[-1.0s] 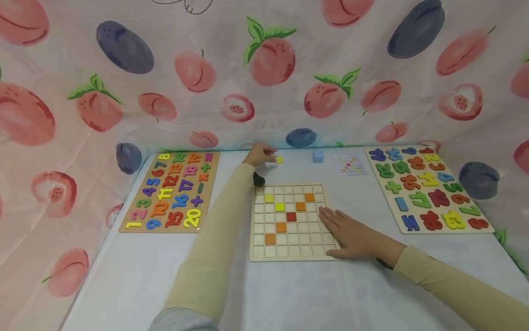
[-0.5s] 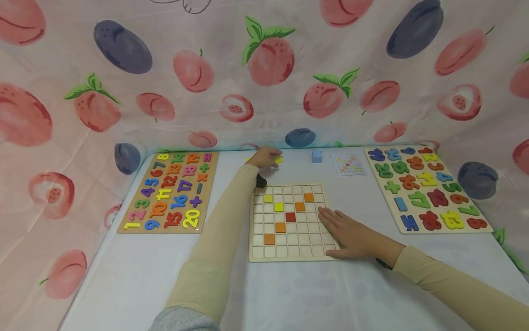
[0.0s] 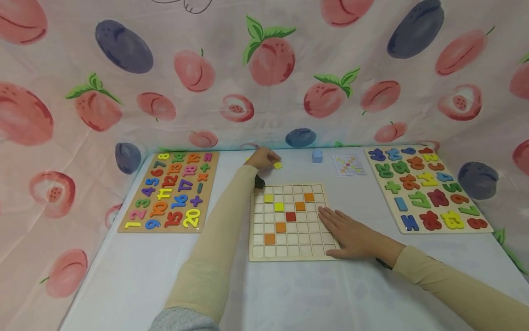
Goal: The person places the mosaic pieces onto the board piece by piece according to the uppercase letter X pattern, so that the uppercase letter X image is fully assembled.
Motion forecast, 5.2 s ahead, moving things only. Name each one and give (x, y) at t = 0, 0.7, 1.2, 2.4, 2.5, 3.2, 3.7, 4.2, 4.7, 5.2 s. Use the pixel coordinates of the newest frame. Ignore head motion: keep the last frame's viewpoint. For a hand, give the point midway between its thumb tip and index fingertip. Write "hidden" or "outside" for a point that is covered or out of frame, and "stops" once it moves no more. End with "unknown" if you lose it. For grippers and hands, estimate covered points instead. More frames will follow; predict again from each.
yellow square mosaic tile: (278, 165) (274, 169) (274, 169) (274, 172) (275, 174) (288, 199) (298, 221) (303, 225) stops
left hand: (279, 163) (276, 169) (274, 171) (274, 175) (276, 177) (287, 203) (298, 222) (303, 227) (301, 227) (301, 223)

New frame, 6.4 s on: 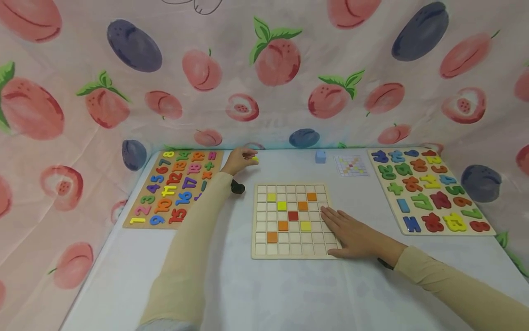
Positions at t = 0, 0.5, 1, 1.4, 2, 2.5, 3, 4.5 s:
yellow square mosaic tile: (255, 160) (255, 159) (254, 159) (254, 160) (250, 170) stops
left hand: (260, 158) (258, 157) (255, 159) (255, 161) (252, 170) stops

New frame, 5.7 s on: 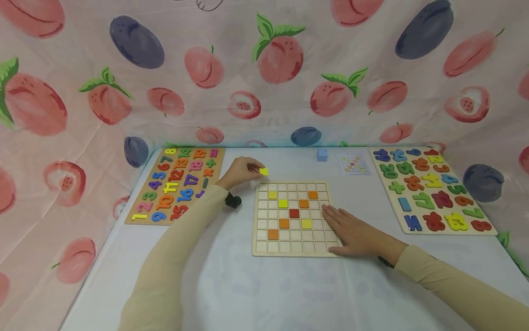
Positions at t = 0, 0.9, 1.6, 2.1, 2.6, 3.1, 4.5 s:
yellow square mosaic tile: (264, 171) (297, 209) (313, 227) (316, 232) stops
left hand: (265, 173) (298, 211) (313, 229) (318, 234) (312, 233) (314, 235) (315, 230)

